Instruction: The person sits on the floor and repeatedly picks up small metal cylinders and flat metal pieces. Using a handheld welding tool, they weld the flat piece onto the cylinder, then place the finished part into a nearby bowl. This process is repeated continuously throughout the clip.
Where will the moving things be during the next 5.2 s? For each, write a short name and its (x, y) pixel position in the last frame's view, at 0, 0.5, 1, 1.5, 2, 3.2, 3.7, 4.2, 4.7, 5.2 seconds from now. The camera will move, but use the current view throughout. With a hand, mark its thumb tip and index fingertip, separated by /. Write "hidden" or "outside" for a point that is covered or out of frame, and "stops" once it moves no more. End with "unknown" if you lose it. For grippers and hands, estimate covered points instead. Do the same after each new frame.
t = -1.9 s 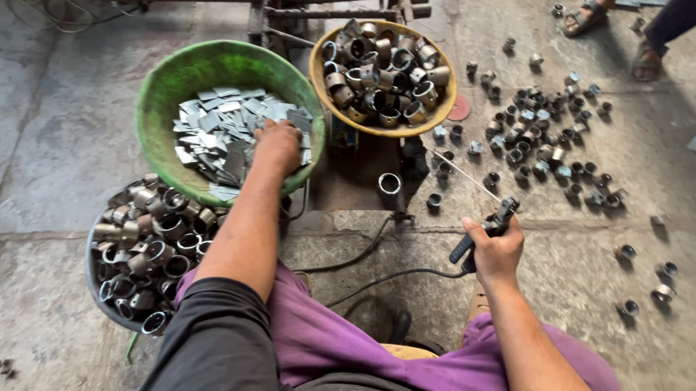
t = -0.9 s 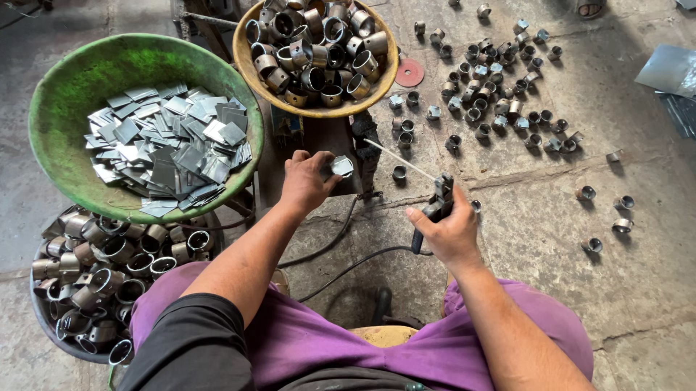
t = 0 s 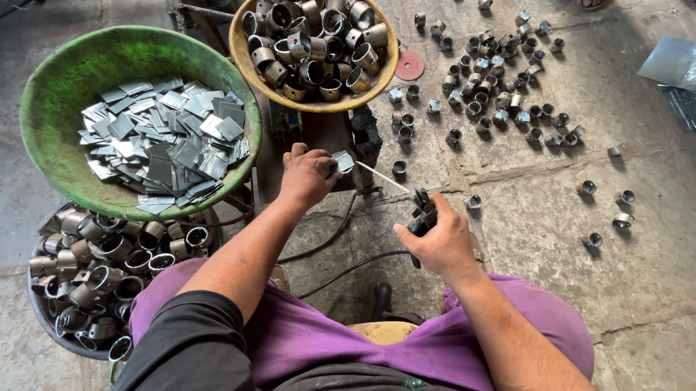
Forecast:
welding electrode holder with rod: (422, 218) (414, 220) (413, 221) (412, 220) (411, 220) (397, 226) (394, 224) (412, 215) (442, 206) (482, 208)
left hand: (340, 178)/(333, 166) (339, 178)/(334, 167) (337, 179)/(331, 167) (337, 179)/(330, 169) (335, 182)/(329, 166) (297, 149)/(298, 124) (293, 147)/(296, 121) (298, 147)/(297, 120) (336, 191)/(354, 142) (348, 184)/(358, 136)
right hand: (399, 228)/(419, 215) (393, 230)/(411, 215) (391, 230)/(410, 215) (390, 229)/(409, 213) (389, 230)/(409, 214) (375, 235)/(393, 219) (371, 234)/(391, 217) (386, 219)/(411, 213) (413, 209)/(437, 203) (453, 207)/(473, 200)

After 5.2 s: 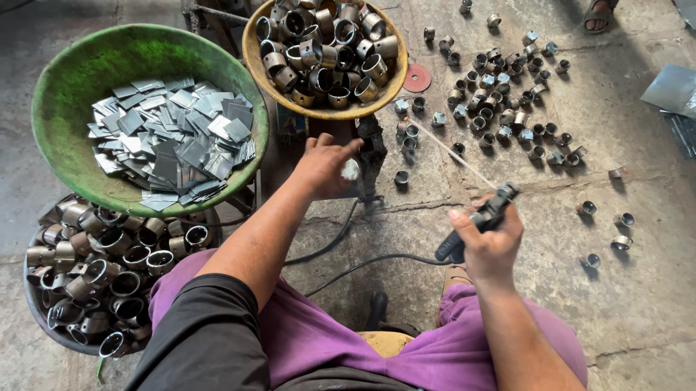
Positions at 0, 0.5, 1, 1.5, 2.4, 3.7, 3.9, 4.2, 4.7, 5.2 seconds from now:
welding electrode holder with rod: (485, 217) (521, 225) (510, 227) (505, 223) (481, 216) (472, 217) (467, 217) stops
short metal cylinder: (349, 171) (432, 161) hidden hidden hidden hidden hidden hidden hidden hidden
small square metal plate: (350, 168) (431, 159) hidden hidden hidden hidden hidden hidden hidden hidden
short metal cylinder: hidden hidden (333, 70) (315, 78) (339, 176) (350, 179) stops
left hand: (352, 187)/(365, 140) (399, 179)/(397, 129) (338, 81)/(323, 60) (324, 90)/(325, 89) (334, 188)/(346, 169) (247, 148)/(243, 134) (238, 151)/(243, 143) (245, 146)/(245, 134) (348, 184)/(353, 166) (346, 187)/(348, 157)
right hand: (457, 215)/(476, 209) (508, 212)/(527, 206) (497, 212)/(513, 206) (491, 209)/(505, 205) (460, 208)/(477, 203) (451, 210)/(469, 206) (446, 210)/(464, 208) (446, 212)/(464, 205) (438, 217)/(458, 214) (435, 220)/(457, 217)

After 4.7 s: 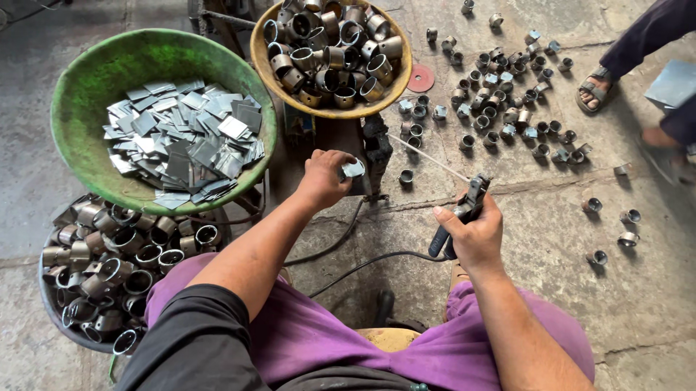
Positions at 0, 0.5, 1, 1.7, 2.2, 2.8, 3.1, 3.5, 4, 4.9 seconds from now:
welding electrode holder with rod: (464, 210) (463, 209) (437, 221) (423, 225) (423, 224) (435, 217) (424, 221) (407, 224) (406, 225) (468, 210)
left hand: (349, 180)/(354, 162) (348, 183)/(349, 154) (349, 181)/(348, 151) (350, 181)/(348, 170) (349, 183)/(349, 160) (349, 184)/(347, 170) (337, 166)/(340, 142) (313, 140)/(310, 113) (312, 138)/(308, 113) (349, 189)/(369, 144)
right hand: (438, 210)/(458, 206) (435, 212)/(456, 209) (413, 226)/(436, 218) (401, 233)/(420, 218) (400, 233)/(420, 218) (408, 221)/(434, 208) (398, 226)/(423, 214) (386, 231)/(406, 218) (385, 232)/(406, 220) (440, 208)/(462, 205)

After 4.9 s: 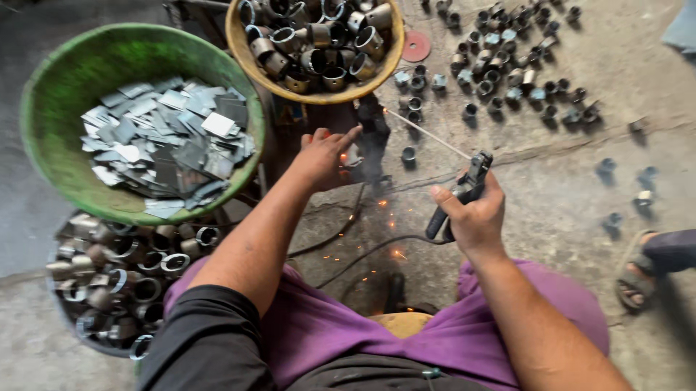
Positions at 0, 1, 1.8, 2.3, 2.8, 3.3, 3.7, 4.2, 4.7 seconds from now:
welding electrode holder with rod: (465, 190) (532, 194) (519, 198) (507, 194) (490, 191) (483, 197) (469, 200) (459, 200) (461, 198)
short metal cylinder: hidden hidden (293, 50) (331, 152) (347, 168) (348, 179) (348, 179) (348, 179) (342, 170)
small square metal plate: hidden hidden hidden hidden hidden hidden hidden (260, 141) (344, 164)
left hand: (343, 177)/(358, 128) (306, 75)/(307, 74) (316, 72)/(316, 70) (344, 164)/(328, 136) (352, 182)/(349, 149) (265, 154)/(259, 130) (238, 153)/(223, 143) (265, 153)/(253, 131) (346, 177)/(337, 154)
right hand: (435, 190)/(458, 185) (521, 177)/(535, 174) (505, 182)/(519, 176) (493, 179)/(508, 175) (469, 181)/(488, 179) (464, 186)/(481, 181) (444, 194)/(464, 190) (434, 197)/(454, 190) (433, 202)/(455, 197)

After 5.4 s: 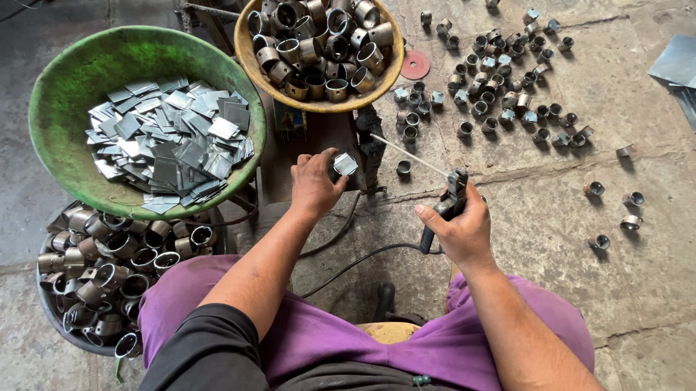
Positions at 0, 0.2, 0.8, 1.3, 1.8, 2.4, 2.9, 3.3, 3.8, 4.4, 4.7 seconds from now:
welding electrode holder with rod: (448, 203) (439, 207) (429, 217) (426, 218) (423, 219) (421, 219) (422, 218) (435, 211) (408, 224) stops
left hand: (346, 180)/(336, 150) (346, 180)/(337, 153) (347, 178)/(338, 150) (347, 178)/(340, 167) (347, 178)/(340, 168) (348, 183)/(340, 168) (347, 182)/(334, 165) (349, 185)/(341, 170) (305, 146)/(304, 126) stops
right hand: (417, 207)/(442, 201) (412, 213)/(436, 207) (403, 224)/(425, 212) (401, 226)/(422, 211) (398, 227)/(418, 213) (397, 227)/(418, 213) (398, 228)/(419, 217) (407, 215)/(430, 208) (385, 232)/(405, 219) (381, 230)/(403, 218) (383, 231)/(401, 206)

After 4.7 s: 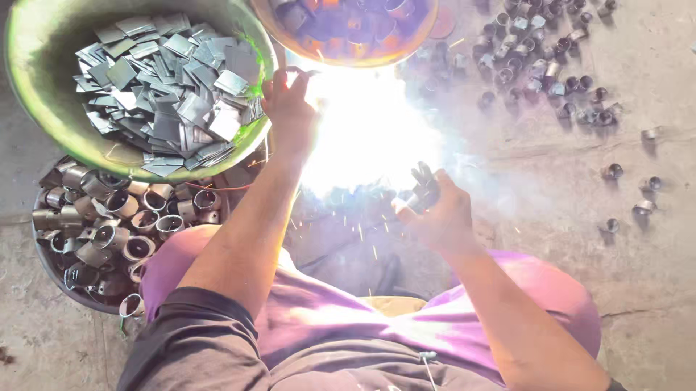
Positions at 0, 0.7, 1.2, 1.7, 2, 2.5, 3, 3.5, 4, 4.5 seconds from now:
welding electrode holder with rod: (422, 193) (496, 183) (540, 187) (584, 191) (578, 190) (540, 183) (522, 187) (506, 186) (488, 184) (480, 192)
short metal cylinder: hidden hidden hidden (410, 32) (404, 42) (365, 126) (360, 147) (360, 147) (360, 147) (362, 140)
small square metal plate: hidden hidden hidden hidden hidden hidden hidden hidden (332, 131) (363, 135)
left hand: (319, 102)/(317, 76) (367, 151)/(376, 95) (388, 185)/(401, 154) (419, 50)/(413, 36) (402, 52)/(399, 39) (349, 138)/(360, 127) (331, 147)/(338, 128) (236, 103)/(227, 89) (333, 145)/(323, 133) (363, 150)/(360, 115)
right hand: (397, 203)/(419, 178) (472, 176)/(492, 167) (524, 172)/(543, 164) (578, 170)/(595, 172) (570, 168)/(585, 169) (525, 163)/(546, 162) (507, 169)/(529, 168) (487, 175)/(507, 172) (462, 180)/(484, 180) (448, 191)/(474, 189)

